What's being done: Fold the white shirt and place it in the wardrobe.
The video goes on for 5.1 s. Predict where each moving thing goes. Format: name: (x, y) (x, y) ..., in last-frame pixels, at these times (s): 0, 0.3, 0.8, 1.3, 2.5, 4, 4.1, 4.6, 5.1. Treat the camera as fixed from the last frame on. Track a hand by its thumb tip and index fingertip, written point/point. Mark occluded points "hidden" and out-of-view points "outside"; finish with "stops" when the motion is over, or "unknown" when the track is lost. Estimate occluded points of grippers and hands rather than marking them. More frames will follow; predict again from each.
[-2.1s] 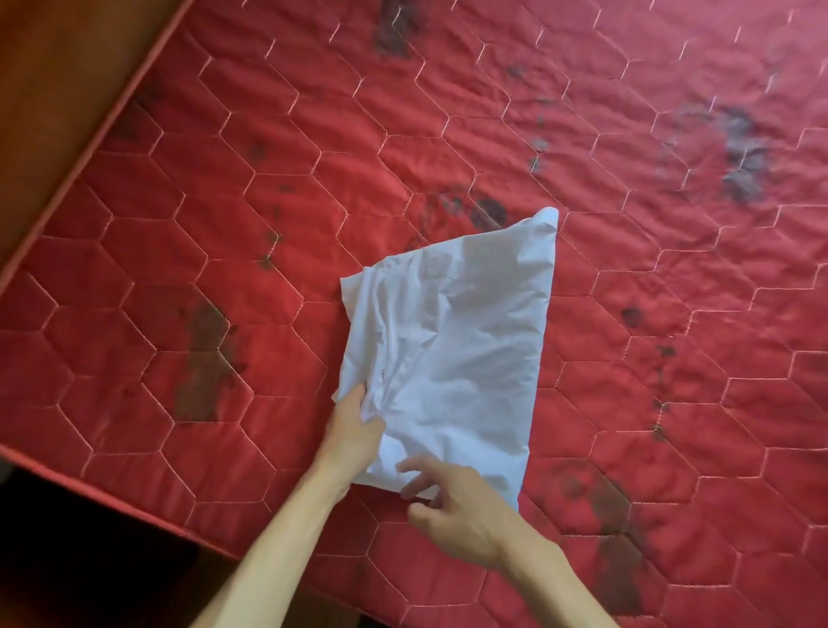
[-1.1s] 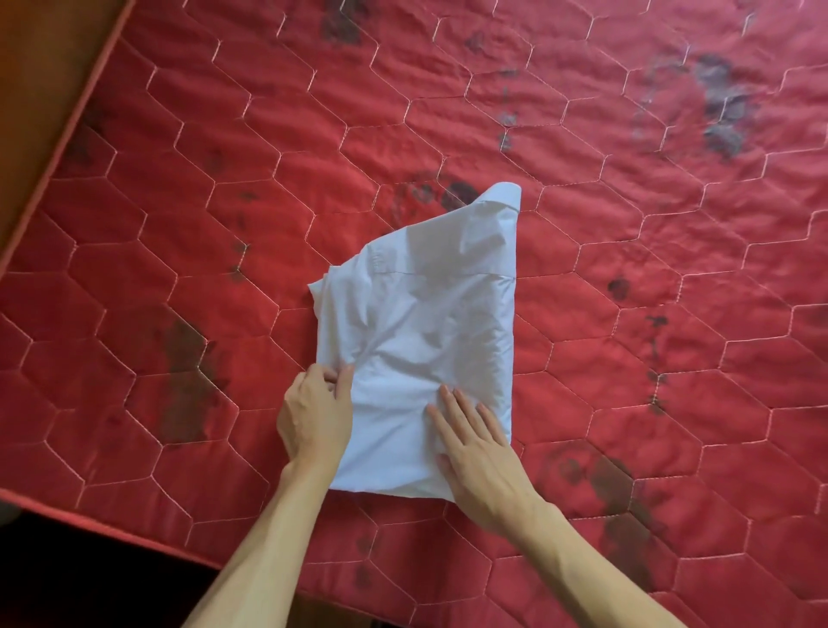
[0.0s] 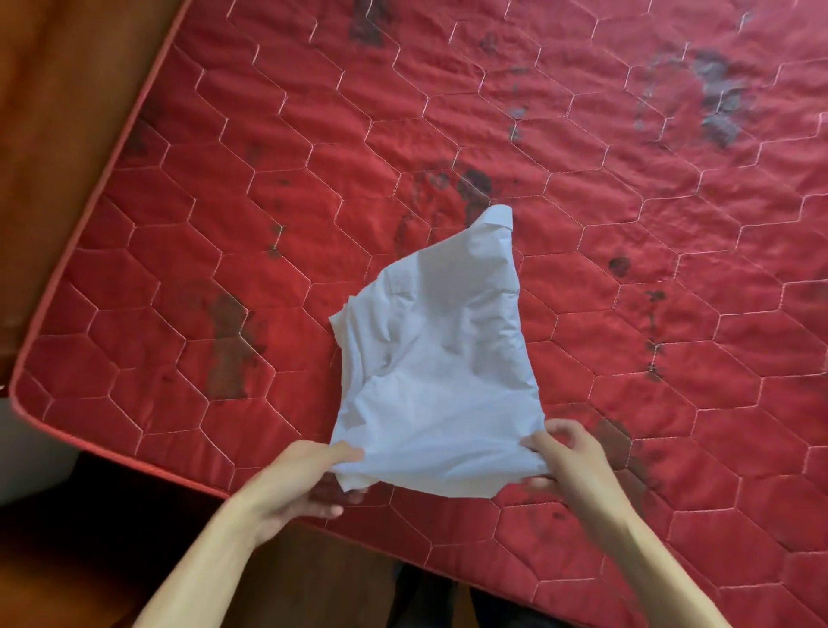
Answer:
white shirt: (437, 369) (444, 308) (435, 287) (433, 289) (399, 164) hidden hidden hidden hidden
left hand: (366, 457)/(371, 475) (366, 321)/(380, 329) (388, 296)/(350, 274) (375, 289)/(352, 298) (170, 176)/(222, 162) unknown
right hand: (523, 442)/(526, 433) (544, 332)/(513, 329) (494, 282)/(508, 247) (431, 318)/(438, 283) (615, 273)/(506, 192) unknown

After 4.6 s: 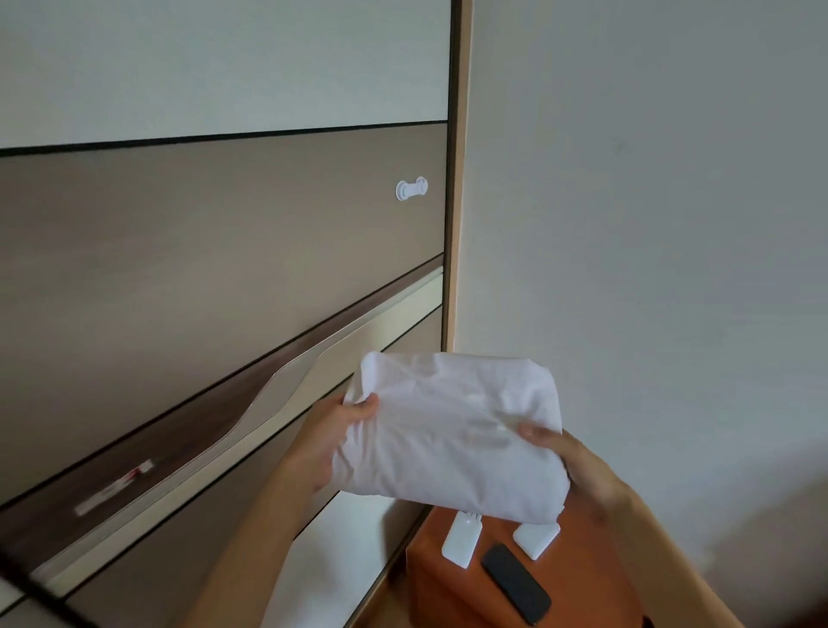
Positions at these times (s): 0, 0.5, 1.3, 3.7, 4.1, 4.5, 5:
white shirt: (453, 434) (485, 329) (536, 303) (305, 377) (236, 374) (201, 407) (167, 441)
sliding wardrobe door: (233, 298) (233, 298) (368, 214) hidden outside outside outside
left hand: (382, 398)/(383, 402) (397, 308)/(404, 326) (448, 283)/(443, 275) unknown
right hand: (511, 430)/(497, 420) (527, 328)/(512, 333) (553, 296)/(544, 300) (322, 364)/(316, 382) (253, 357)/(247, 366) unknown

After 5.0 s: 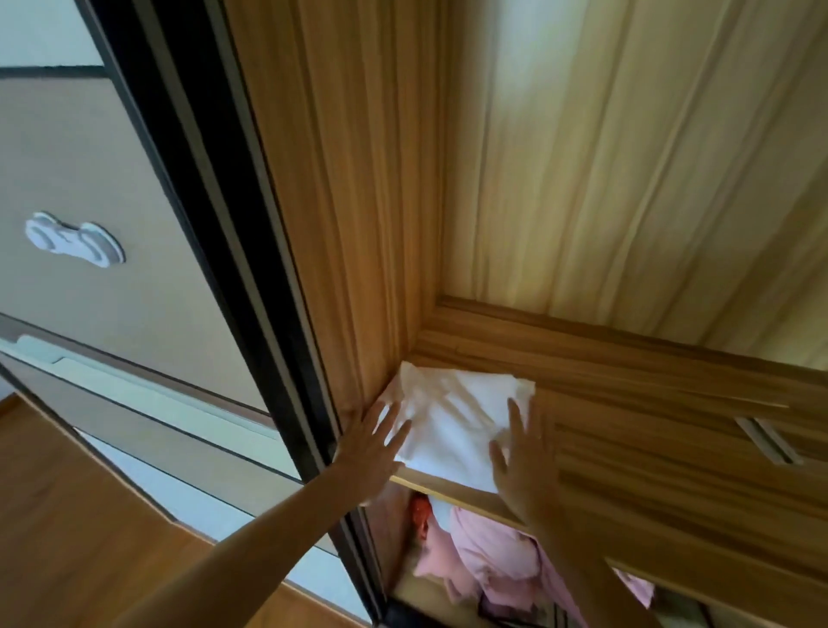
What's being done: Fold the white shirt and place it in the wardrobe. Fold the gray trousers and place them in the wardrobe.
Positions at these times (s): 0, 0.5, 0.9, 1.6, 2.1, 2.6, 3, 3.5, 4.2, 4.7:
left hand: (387, 488)/(387, 442) (408, 462)/(393, 437) (416, 426)/(408, 413) (175, 557)/(169, 563) outside unknown
right hand: (492, 434)/(511, 413) (482, 427)/(494, 430) (483, 427)/(480, 418) (276, 509)/(279, 531) outside unknown

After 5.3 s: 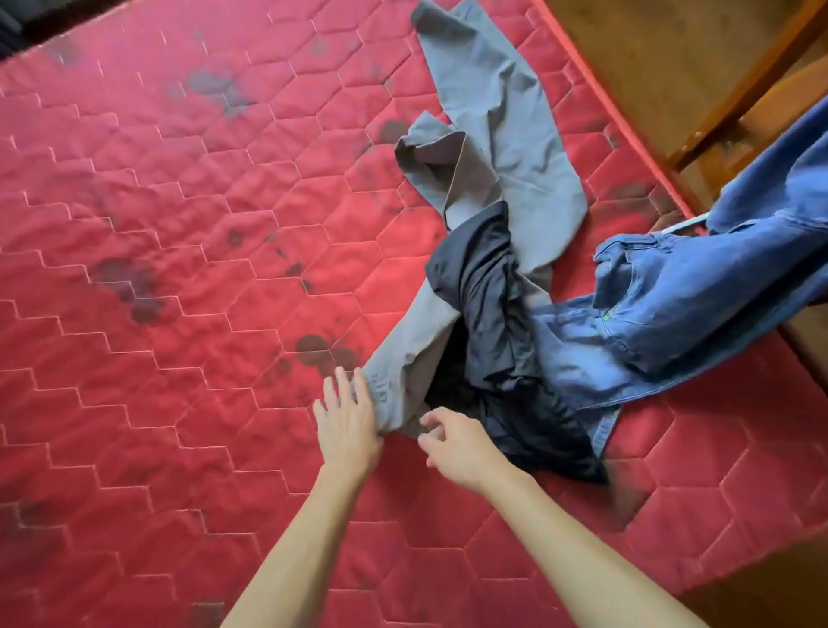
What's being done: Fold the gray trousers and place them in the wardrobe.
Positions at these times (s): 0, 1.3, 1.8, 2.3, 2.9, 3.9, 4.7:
gray trousers: (472, 207) hidden hidden hidden hidden outside outside

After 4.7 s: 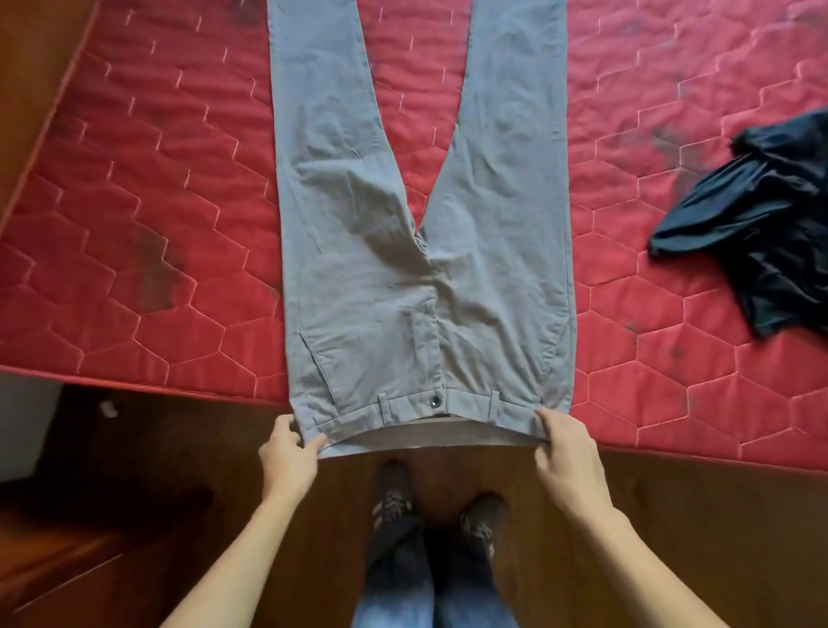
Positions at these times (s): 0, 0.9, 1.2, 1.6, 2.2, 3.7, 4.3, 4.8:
gray trousers: (427, 265) (422, 266) (424, 279) (424, 279) (428, 282) (406, 286) (341, 268) (354, 268)
left hand: (324, 440)/(301, 427) (343, 443)/(342, 436) (407, 302)/(406, 268) (378, 285)/(368, 257) (410, 201)/(400, 192) (313, 434)/(310, 428) (269, 432)/(302, 435) (288, 465)/(284, 470)
right hand: (550, 455)/(539, 420) (513, 447)/(505, 441) (447, 315)/(441, 285) (471, 274)/(485, 245) (446, 223)/(451, 202) (445, 416)/(476, 358) (274, 477)/(268, 441) (371, 446)/(402, 438)

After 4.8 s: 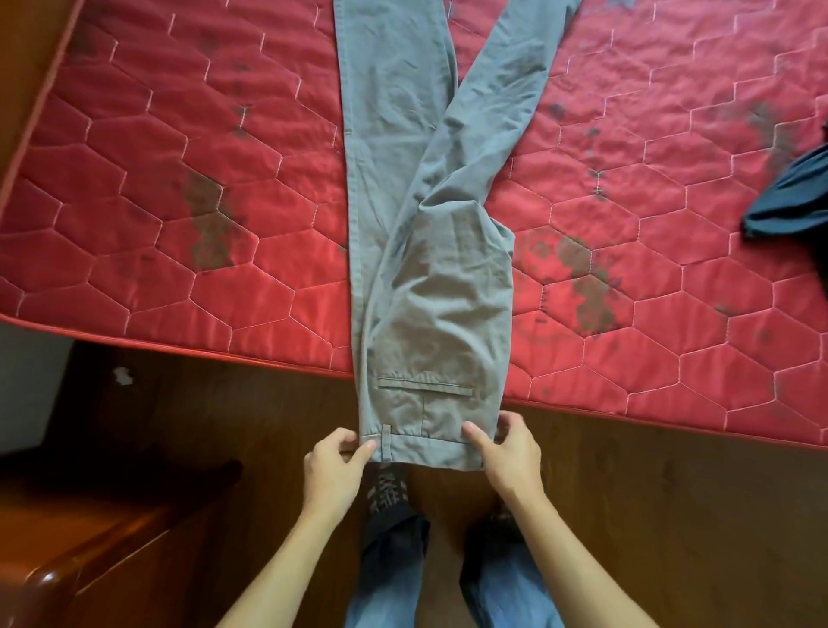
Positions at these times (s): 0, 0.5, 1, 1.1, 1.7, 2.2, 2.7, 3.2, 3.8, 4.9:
gray trousers: (430, 233) (433, 225) (442, 210) (442, 210) (439, 125) (417, 57) (391, 31) (407, 90) (410, 126) (414, 197)
left hand: (374, 441)/(368, 446) (383, 430)/(362, 411) (407, 200)/(397, 199) (425, 172)/(417, 175) (447, 28)/(455, 45) outside outside outside (371, 51)/(367, 89) (371, 317)/(358, 354)
right hand: (466, 423)/(491, 416) (477, 423)/(493, 407) (503, 207)/(517, 210) (493, 178)/(509, 187) outside/(487, 0) outside outside outside (428, 10)/(439, 44) (482, 316)/(489, 311)

